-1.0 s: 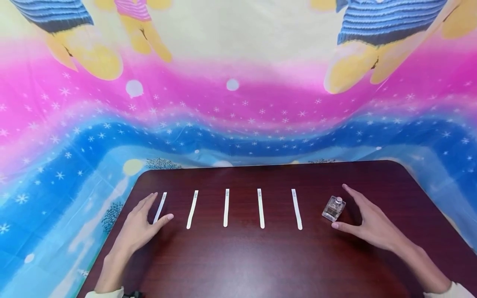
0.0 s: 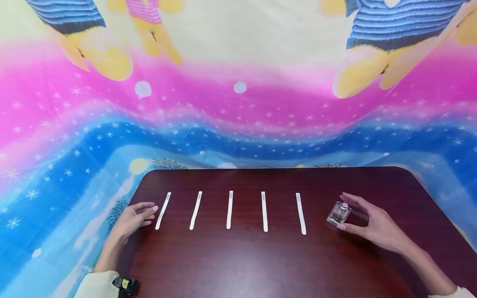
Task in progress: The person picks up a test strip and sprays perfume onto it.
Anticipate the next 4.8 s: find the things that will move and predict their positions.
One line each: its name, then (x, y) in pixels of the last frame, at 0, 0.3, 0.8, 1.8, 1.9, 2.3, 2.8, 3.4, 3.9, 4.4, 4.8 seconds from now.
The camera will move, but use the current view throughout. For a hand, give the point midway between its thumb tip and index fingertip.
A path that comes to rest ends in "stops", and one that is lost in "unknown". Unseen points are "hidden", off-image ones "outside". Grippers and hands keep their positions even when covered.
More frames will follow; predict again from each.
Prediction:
white paper test strip: (163, 210) (163, 210) (164, 211) (164, 210) (164, 211) (164, 210) (166, 207) (175, 207) (181, 207) (190, 206) (194, 206)
glass perfume bottle: (339, 214) (339, 214) (339, 215) (339, 215) (338, 214) (339, 211) (346, 212) (349, 212) (345, 210) stops
left hand: (158, 207) (159, 212) (163, 215) (163, 217) (163, 217) (162, 217) (164, 214) (175, 213) (180, 214) (189, 213) (192, 213)
right hand: (343, 210) (341, 210) (340, 211) (337, 212) (338, 212) (338, 208) (342, 206) (347, 206) (342, 204) (349, 195) (345, 197)

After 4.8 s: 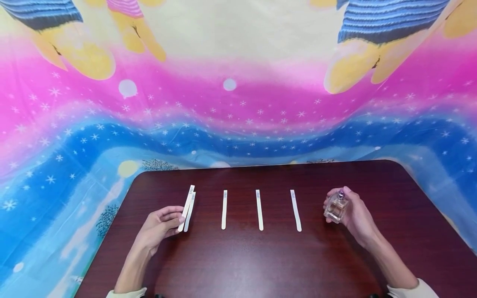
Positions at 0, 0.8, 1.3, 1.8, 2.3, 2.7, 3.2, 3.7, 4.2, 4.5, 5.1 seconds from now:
white paper test strip: (186, 208) (189, 207) (197, 205) (210, 207) (219, 208) (225, 206) (233, 207) (238, 207) (246, 207) (249, 209) (255, 212)
glass perfume bottle: (337, 207) (338, 203) (337, 205) (335, 204) (329, 204) (326, 205) (319, 205) (315, 203) (308, 203) (304, 203) (300, 203)
left hand: (185, 215) (187, 214) (194, 213) (208, 214) (218, 214) (225, 215) (233, 215) (239, 215) (247, 216) (250, 217) (255, 221)
right hand: (339, 193) (335, 195) (341, 190) (337, 190) (331, 192) (327, 192) (321, 192) (315, 190) (310, 189) (307, 191) (300, 191)

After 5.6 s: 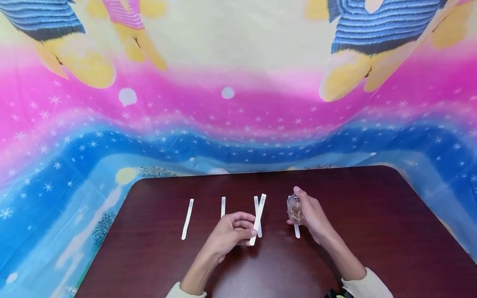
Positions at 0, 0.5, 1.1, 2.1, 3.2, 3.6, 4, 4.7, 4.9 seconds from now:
white paper test strip: (258, 219) (264, 219) (268, 220) (268, 220) (228, 217) (198, 216) (180, 216) (162, 218) (159, 217)
glass perfume bottle: (294, 209) (294, 209) (291, 209) (286, 208) (317, 207) (325, 210) (331, 212) (336, 213) (337, 213)
left hand: (259, 227) (265, 228) (270, 227) (270, 228) (228, 225) (197, 224) (179, 224) (161, 225) (159, 224)
right hand: (295, 196) (293, 193) (290, 192) (284, 196) (320, 194) (328, 197) (334, 198) (339, 198) (340, 198)

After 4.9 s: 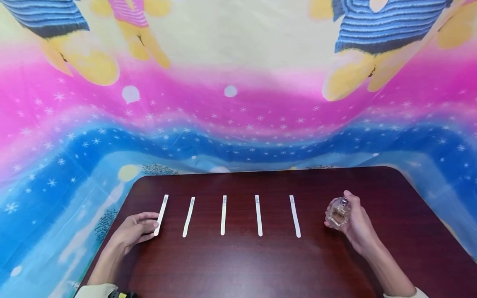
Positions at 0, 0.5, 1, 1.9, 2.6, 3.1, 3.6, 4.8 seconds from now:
white paper test strip: (161, 214) (158, 216) (158, 217) (162, 215) (168, 206) stops
left hand: (160, 221) (157, 221) (156, 222) (159, 219) (185, 218) (188, 220) stops

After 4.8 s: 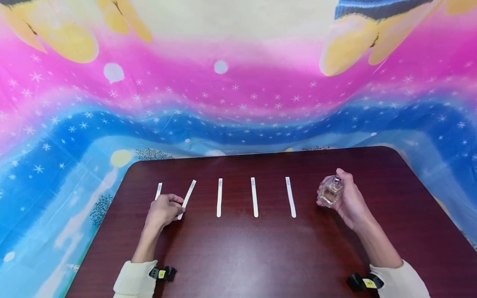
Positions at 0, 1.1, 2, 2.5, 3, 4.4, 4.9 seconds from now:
white paper test strip: (187, 199) (188, 194) (199, 190) (213, 192) (222, 192) (256, 194) (263, 195)
glass perfume bottle: (330, 191) (328, 193) (323, 193) (320, 191) (315, 191) (299, 190) (293, 191)
left hand: (185, 208) (188, 201) (199, 198) (212, 199) (222, 199) (257, 203) (265, 203)
right hand: (334, 176) (331, 179) (324, 180) (321, 178) (316, 177) (301, 175) (294, 176)

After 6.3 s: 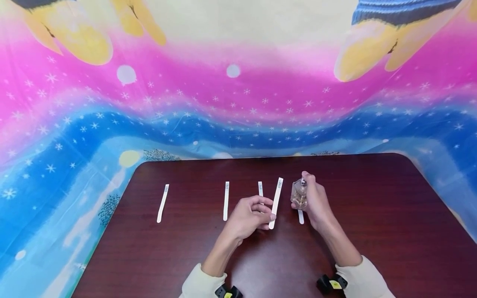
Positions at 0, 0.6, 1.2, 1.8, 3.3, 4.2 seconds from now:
white paper test strip: (276, 203) (260, 202) (222, 198) (201, 199) (198, 201) (199, 192)
glass perfume bottle: (300, 195) (311, 199) (325, 202) stops
left hand: (278, 212) (262, 211) (222, 207) (202, 207) (197, 209) (208, 202)
right hand: (302, 177) (315, 182) (327, 186) stops

